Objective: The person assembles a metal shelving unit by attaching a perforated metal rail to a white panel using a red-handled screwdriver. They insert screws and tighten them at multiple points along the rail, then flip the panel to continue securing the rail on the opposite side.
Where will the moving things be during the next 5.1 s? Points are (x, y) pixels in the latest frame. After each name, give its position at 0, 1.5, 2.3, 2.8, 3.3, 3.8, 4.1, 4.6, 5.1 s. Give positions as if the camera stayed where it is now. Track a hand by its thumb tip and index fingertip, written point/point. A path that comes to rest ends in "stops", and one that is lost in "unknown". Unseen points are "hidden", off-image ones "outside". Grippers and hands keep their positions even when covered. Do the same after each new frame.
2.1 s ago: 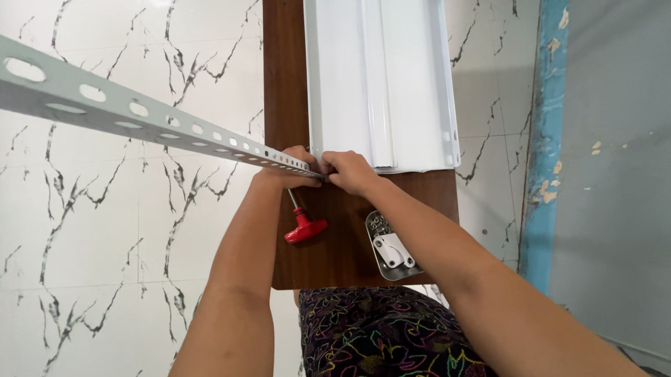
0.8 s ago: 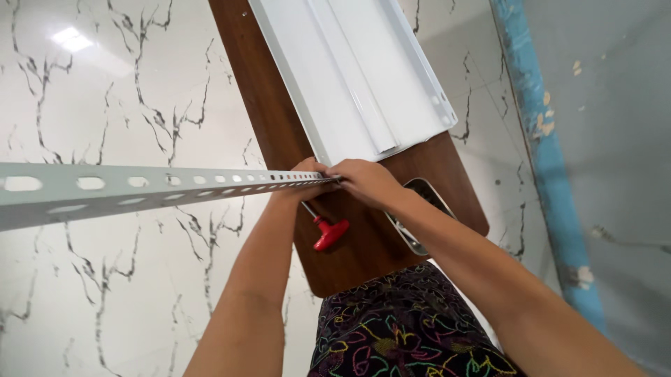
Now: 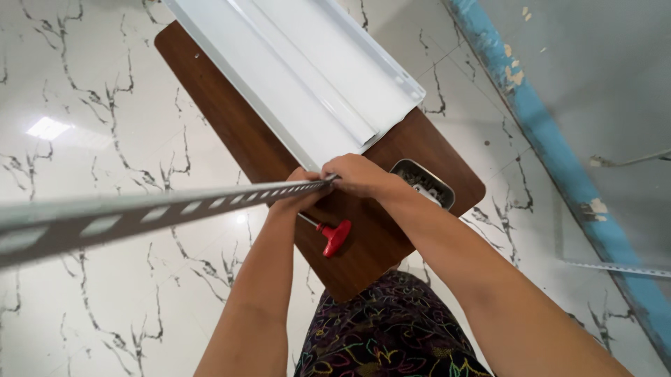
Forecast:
perforated grey metal rail: (157, 213) (161, 207) (169, 219) (169, 208) (170, 189) (181, 186) (187, 181) (182, 185) (191, 176)
metal tin of screws and brackets: (424, 185) (424, 185) (424, 185) (424, 185) (424, 185) (412, 196) (426, 182) stops
right hand: (334, 180)/(327, 175) (337, 177)/(337, 180) (338, 176)/(338, 177) (338, 178)/(338, 175) (337, 176)/(337, 174) (426, 186)/(427, 176) (441, 176)/(445, 169) (430, 169)/(430, 172) (426, 172)/(422, 168)

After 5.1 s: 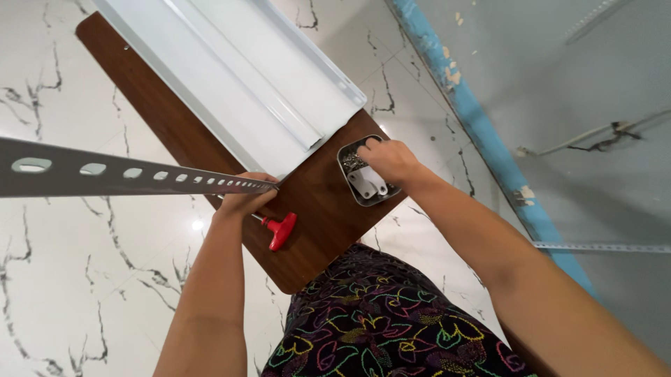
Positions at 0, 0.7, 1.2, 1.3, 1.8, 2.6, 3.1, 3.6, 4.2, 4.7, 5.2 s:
perforated grey metal rail: (131, 176) (106, 185) (129, 96) (121, 105) (120, 114) (109, 135) (108, 133) (110, 128) (122, 119) (117, 122) (120, 114)
red T-handle screwdriver: (275, 226) (275, 226) (275, 226) (275, 226) (275, 226) (275, 226) (275, 226) (275, 239) (337, 237) (331, 230) (334, 225)
right hand: (374, 162)/(370, 158) (308, 206)/(309, 197) (282, 200)/(290, 190) (282, 199)/(289, 189) (283, 197)/(288, 189) (285, 187)/(298, 186) (284, 190)/(300, 189) (300, 256)/(274, 253) (342, 255)/(351, 240) (336, 249)/(345, 232) (347, 244)/(357, 224)

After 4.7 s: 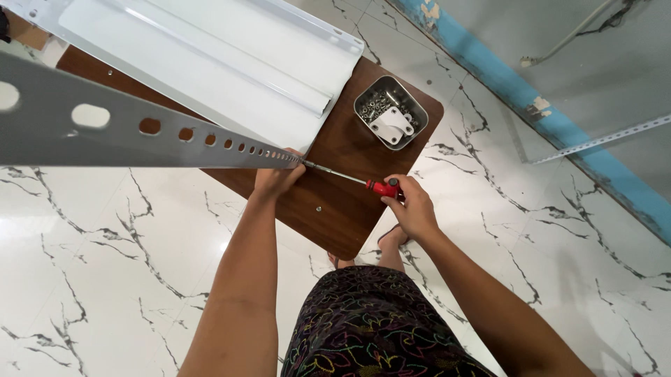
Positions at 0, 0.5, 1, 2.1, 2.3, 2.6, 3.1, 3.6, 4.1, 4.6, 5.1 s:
perforated grey metal rail: (142, 133) (142, 124) (149, 116) (167, 132) (169, 133) (168, 137) (161, 146) (159, 152) (157, 146) (158, 144) (158, 162)
red T-handle screwdriver: (372, 185) (373, 182) (367, 189) (367, 188) (373, 181) (372, 180) (372, 185) (372, 186) (372, 186) (388, 189) (358, 184)
right hand: (384, 199)/(388, 181) (392, 194)/(396, 173) (391, 203)/(385, 191) (384, 201)/(389, 188) (389, 187)/(395, 178) (390, 174)/(395, 169) (388, 208)/(391, 177) (381, 205)/(389, 184) (386, 183)/(391, 188) (402, 181)/(404, 183) (384, 181)/(382, 173)

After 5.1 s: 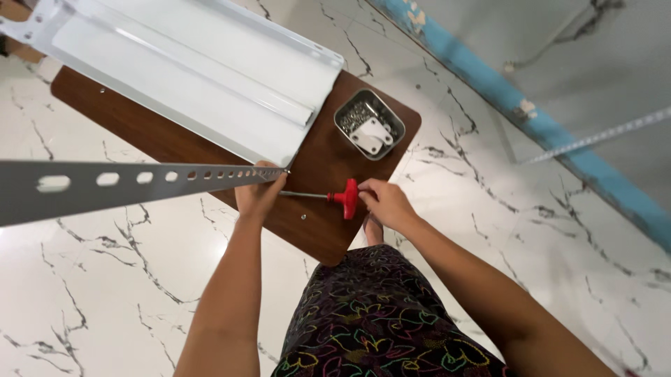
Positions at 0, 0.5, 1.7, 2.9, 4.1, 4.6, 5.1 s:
perforated grey metal rail: (136, 182) (148, 225) (143, 246) (161, 243) (156, 224) (153, 233) (137, 241)
left hand: (285, 174)/(277, 170) (292, 180)/(278, 174) (297, 176)/(283, 166) (298, 177)/(293, 170) stops
right hand: (363, 192)/(362, 183) (373, 121)/(370, 124) (297, 169)/(291, 169) (376, 120)/(370, 124) (373, 118)/(368, 119) (374, 129)/(368, 129) (316, 173)/(315, 169)

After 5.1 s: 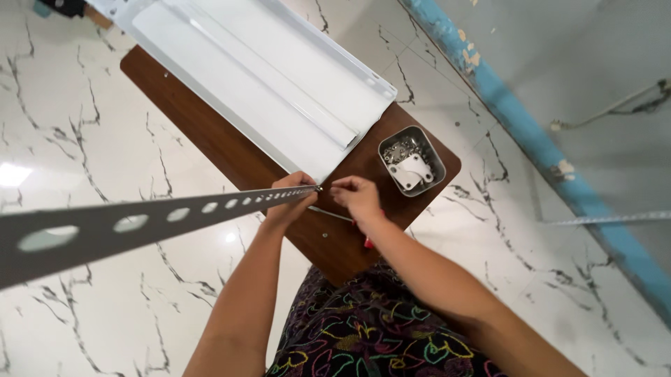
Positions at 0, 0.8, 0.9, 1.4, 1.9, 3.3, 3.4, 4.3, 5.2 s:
perforated grey metal rail: (152, 222) (196, 92) (205, 84) (250, 80) (269, 85) (212, 72) (212, 71) (224, 68) (233, 61)
red T-handle screwdriver: (354, 221) (354, 221) (354, 221) (354, 221) (354, 221) (369, 235) (377, 237) (377, 237) (375, 231)
right hand: (334, 189)/(333, 185) (323, 184)/(323, 185) (323, 181)/(325, 183) (329, 191)/(324, 188) (318, 210)/(312, 205) (381, 251)/(373, 242) (388, 252)/(379, 239) (387, 248)/(395, 238) (398, 242)/(402, 226)

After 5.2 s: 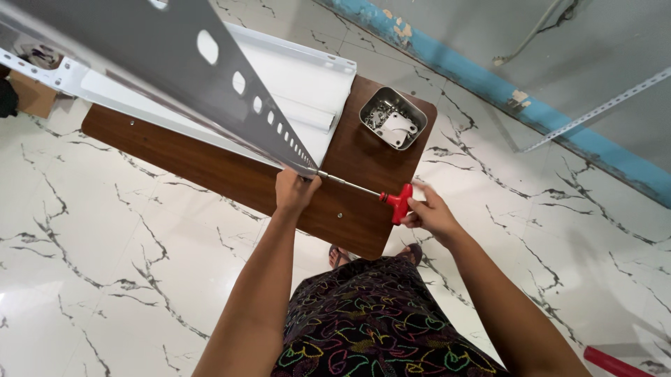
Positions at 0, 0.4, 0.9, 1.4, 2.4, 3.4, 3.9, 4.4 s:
perforated grey metal rail: (204, 79) (206, 73) (204, 83) (233, 73) (222, 76) (228, 75) (234, 73) (241, 71)
red T-handle screwdriver: (387, 198) (386, 193) (387, 192) (388, 193) (388, 190) stops
left hand: (317, 178)/(312, 175) (317, 178)/(316, 165) (321, 178)/(316, 165) (320, 172)/(318, 167) (319, 169)/(317, 170) (319, 170)/(319, 166) stops
right hand: (412, 202)/(410, 188) (411, 207)/(408, 195) (406, 208)/(406, 184) (404, 204)/(408, 189) (403, 203)/(409, 185) (402, 210)/(404, 183) (410, 181)/(407, 175) (406, 207)/(406, 177)

